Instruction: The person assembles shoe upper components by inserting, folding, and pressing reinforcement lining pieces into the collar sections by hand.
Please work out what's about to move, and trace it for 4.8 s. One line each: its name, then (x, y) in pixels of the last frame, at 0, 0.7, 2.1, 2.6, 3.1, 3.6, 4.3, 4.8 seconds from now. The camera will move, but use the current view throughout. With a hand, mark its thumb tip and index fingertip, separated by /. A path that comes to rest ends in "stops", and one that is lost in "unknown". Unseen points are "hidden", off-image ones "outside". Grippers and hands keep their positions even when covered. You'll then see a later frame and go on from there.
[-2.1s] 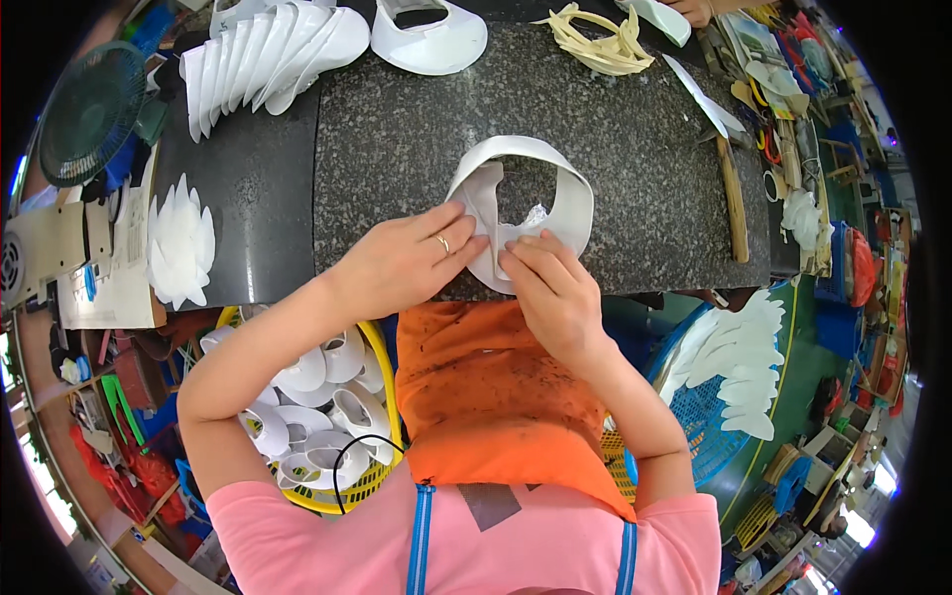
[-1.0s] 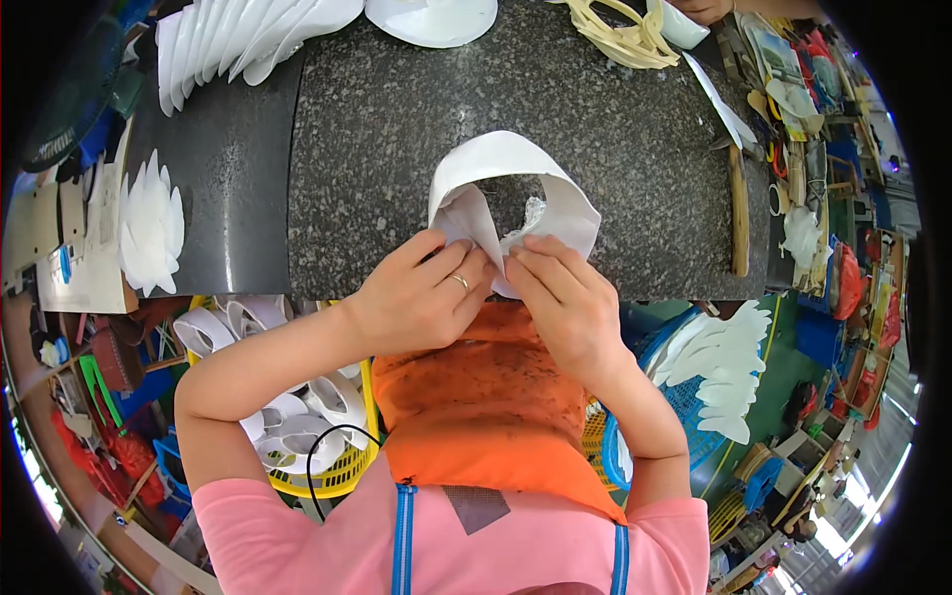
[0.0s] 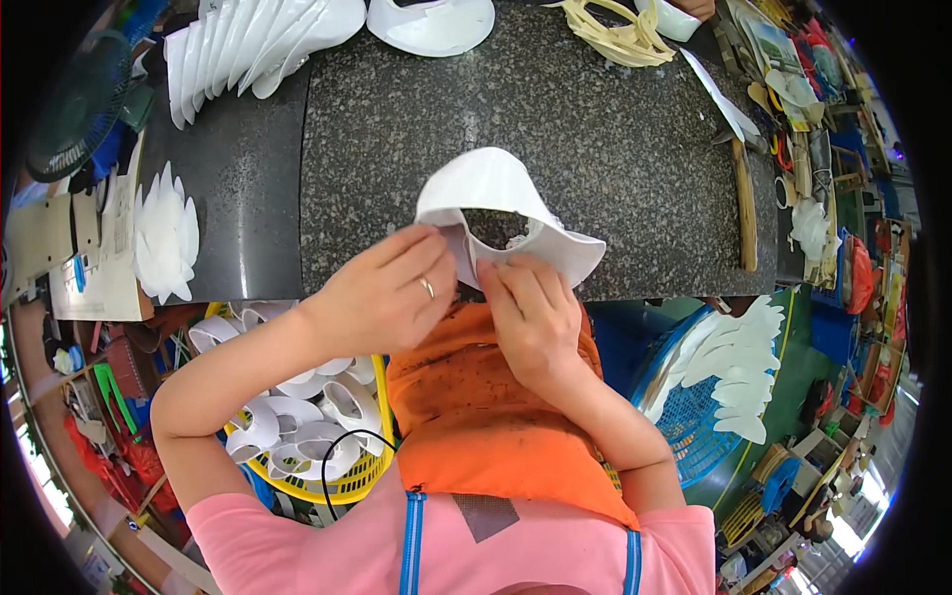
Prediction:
white shoe upper with sparkly bow: (503, 217) (516, 193) (460, 194) (461, 217) (464, 227) (463, 217) (464, 241) (468, 236)
left hand: (436, 296)/(452, 274) (456, 249)/(452, 239) (396, 266)/(408, 226) (405, 284)/(407, 258) (411, 294)/(412, 273) (416, 271)/(416, 260) (417, 294)/(418, 276) (409, 301)/(413, 276)
right hand: (496, 299)/(491, 273) (548, 288)/(585, 269) (447, 236)/(443, 216) (459, 267)/(449, 244) (464, 278)/(457, 261) (460, 268)/(458, 249) (490, 288)/(484, 270) (530, 313)/(508, 269)

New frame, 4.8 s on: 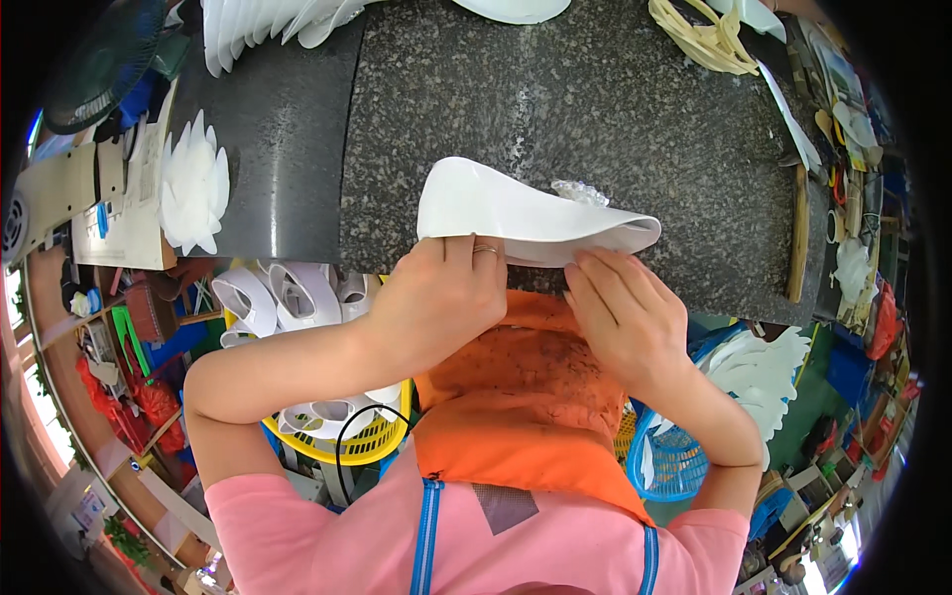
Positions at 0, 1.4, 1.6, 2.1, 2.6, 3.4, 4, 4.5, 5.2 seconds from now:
white shoe upper with sparkly bow: (528, 217) (472, 211) (475, 211) (470, 206) (457, 198) (505, 292) (596, 259) (607, 250) (570, 163)
left hand: (457, 276)/(465, 250) (416, 286)/(446, 237) (415, 287)/(448, 242) (417, 285)/(432, 247) (420, 267)/(435, 242) (477, 303)/(481, 279) (561, 272)/(579, 241) (526, 256)/(569, 229) (498, 226)/(538, 194)
right hand: (581, 306)/(567, 259) (501, 266)/(494, 246) (511, 278)/(505, 260) (495, 290)/(482, 272) (481, 279)/(483, 269) (519, 302)/(564, 269) (614, 165)/(643, 193) (656, 191)/(641, 189) (597, 234)/(589, 207)

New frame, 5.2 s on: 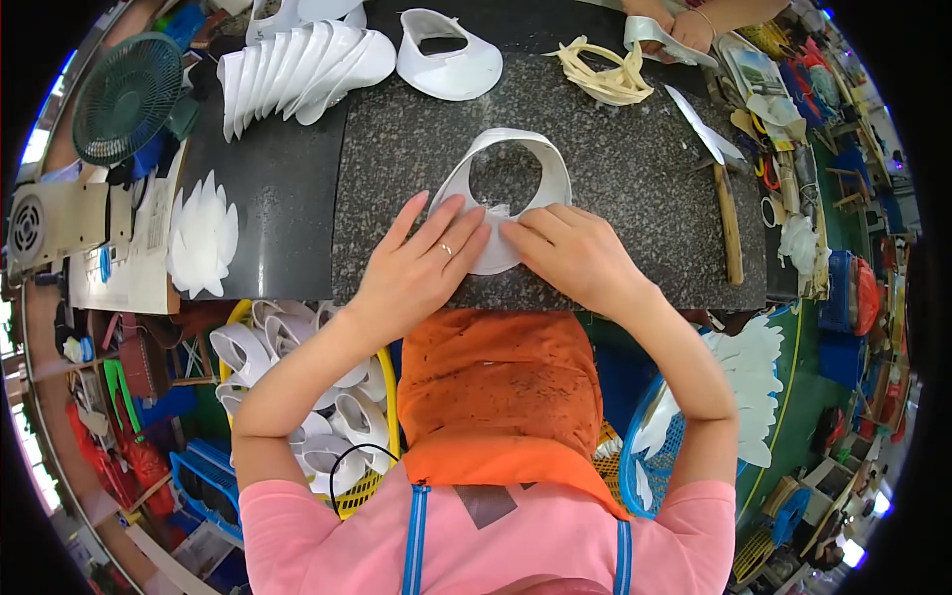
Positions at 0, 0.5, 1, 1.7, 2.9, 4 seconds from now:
white shoe upper with sparkly bow: (501, 204) (506, 199) (509, 199) (513, 208) (531, 296) (530, 162)
left hand: (451, 263)/(479, 232) (484, 265)/(497, 232) (505, 270)/(506, 249) (538, 294)/(542, 240) (507, 297)/(498, 259) (542, 220)/(538, 220)
right hand: (533, 257)/(521, 236) (539, 255)/(537, 244) (547, 254)/(548, 248) (567, 272)/(549, 252) (545, 281)/(551, 277) (726, 111)/(693, 87)

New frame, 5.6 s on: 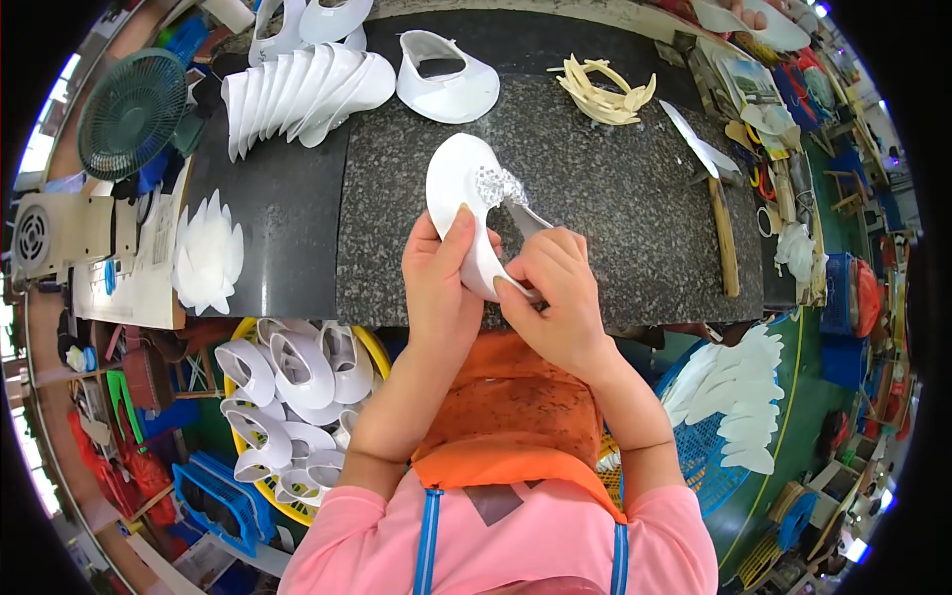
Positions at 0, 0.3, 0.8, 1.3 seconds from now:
white shoe upper with sparkly bow: (479, 213) (483, 196) (520, 219) (512, 235)
left hand: (459, 209)/(469, 207) (430, 192)/(445, 190) (529, 299)/(514, 285) (544, 315)/(529, 321)
right hand: (495, 289)/(512, 283) (541, 286)/(579, 224) (571, 231)/(543, 223) (564, 218)/(533, 228)

